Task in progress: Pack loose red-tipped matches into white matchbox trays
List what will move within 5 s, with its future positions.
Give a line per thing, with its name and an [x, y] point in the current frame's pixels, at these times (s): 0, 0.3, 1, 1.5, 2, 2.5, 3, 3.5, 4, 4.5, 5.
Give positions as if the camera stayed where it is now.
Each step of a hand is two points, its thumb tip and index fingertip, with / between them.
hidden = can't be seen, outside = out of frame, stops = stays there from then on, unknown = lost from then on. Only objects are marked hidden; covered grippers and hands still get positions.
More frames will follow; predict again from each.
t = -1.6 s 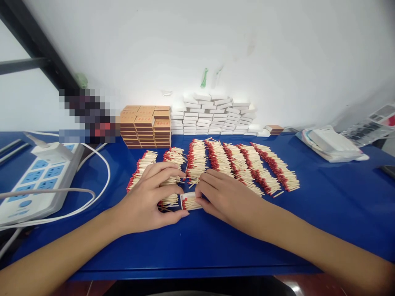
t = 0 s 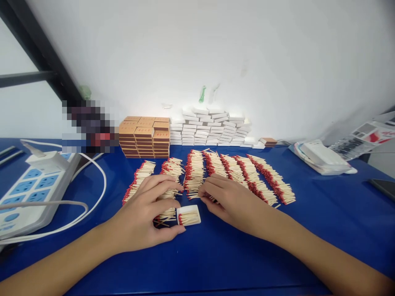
small bunch of red-tipped matches: hidden hidden hidden [194, 197] [193, 193] [187, 216] hidden hidden hidden hidden hidden
small bunch of red-tipped matches: hidden hidden hidden hidden hidden hidden hidden [194, 196] [193, 195] [187, 210] hidden
right hand: [205, 196]/[201, 200] [211, 194]/[194, 190] [203, 189]/[194, 190] [193, 195]/[195, 198] [196, 191]/[198, 194] [185, 214]/[187, 211] [200, 195]/[199, 198] [196, 194]/[196, 193] [197, 192]/[197, 190] [193, 205]/[192, 204] [200, 193]/[196, 194]

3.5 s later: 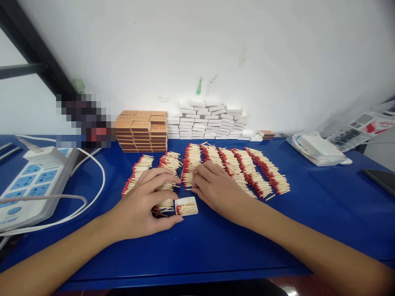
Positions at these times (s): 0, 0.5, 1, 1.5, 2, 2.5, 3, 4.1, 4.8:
small bunch of red-tipped matches: [191, 188] [190, 187] [184, 201] hidden hidden hidden hidden hidden hidden
small bunch of red-tipped matches: hidden hidden hidden hidden [191, 189] [191, 186] [185, 203] [184, 203] hidden
right hand: [193, 186]/[193, 185] [194, 185]/[195, 182] [190, 196]/[189, 195] [197, 185]/[193, 186] [195, 186]/[195, 189] [194, 184]/[196, 185] [188, 196]/[190, 201] [188, 202]/[188, 203] [193, 195]/[190, 200]

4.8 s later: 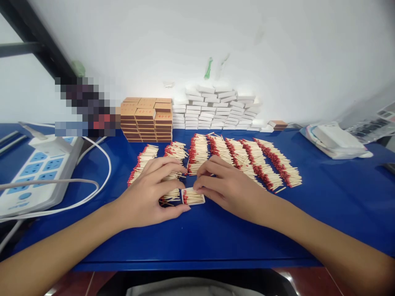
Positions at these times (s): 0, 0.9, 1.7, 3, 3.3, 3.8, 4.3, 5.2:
small bunch of red-tipped matches: hidden [196, 179] [191, 194] hidden hidden hidden hidden hidden
small bunch of red-tipped matches: hidden hidden hidden [199, 177] [190, 194] hidden hidden hidden
right hand: [199, 187]/[196, 191] [201, 178]/[203, 181] [196, 190]/[200, 192] [205, 173]/[208, 179] [197, 187]/[201, 194] [204, 174]/[201, 176] [202, 175]/[204, 178] [204, 180]/[208, 183]

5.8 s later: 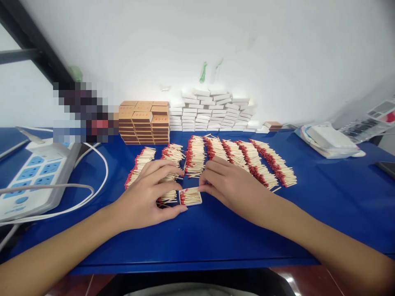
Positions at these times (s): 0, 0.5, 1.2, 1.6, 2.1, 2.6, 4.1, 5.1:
small bunch of red-tipped matches: hidden hidden [194, 180] [195, 178] [190, 194] [189, 194] hidden hidden
right hand: [199, 186]/[205, 189] [201, 175]/[203, 178] [198, 175]/[200, 178] [199, 176]/[203, 179] [197, 188]/[199, 191] [194, 187]/[196, 190] [201, 179]/[205, 182] [197, 177]/[201, 179]

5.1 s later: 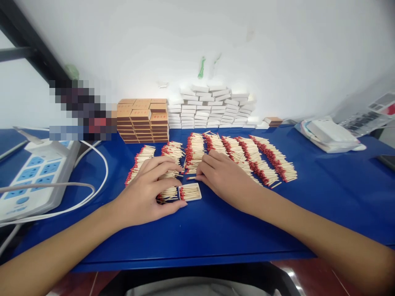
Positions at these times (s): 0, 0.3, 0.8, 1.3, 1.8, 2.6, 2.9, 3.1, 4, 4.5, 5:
small bunch of red-tipped matches: [193, 178] [188, 190] hidden hidden hidden hidden hidden hidden hidden hidden hidden
small bunch of red-tipped matches: hidden hidden hidden hidden [191, 174] [192, 181] [189, 189] [188, 190] [187, 191] hidden hidden
right hand: [196, 174]/[201, 176] [194, 184]/[199, 187] [195, 181]/[197, 184] [199, 173]/[199, 175] [198, 174]/[198, 177] [196, 176]/[202, 179] [195, 181]/[198, 184] [194, 183]/[197, 186] [193, 188]/[194, 192] [194, 182]/[194, 185] [198, 171]/[198, 174]

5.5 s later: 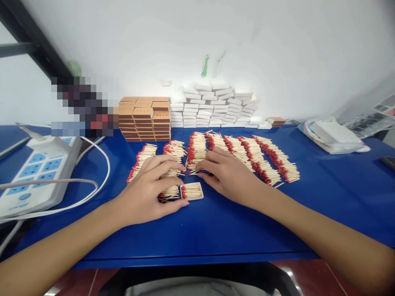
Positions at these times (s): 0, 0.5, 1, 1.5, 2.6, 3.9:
small bunch of red-tipped matches: [195, 173] [197, 176] [196, 177] [192, 190] hidden hidden
right hand: [200, 171]/[199, 173] [199, 173]/[204, 175] [200, 174]/[204, 177] [199, 182]/[201, 187] [202, 172]/[204, 176] [199, 174]/[203, 178]

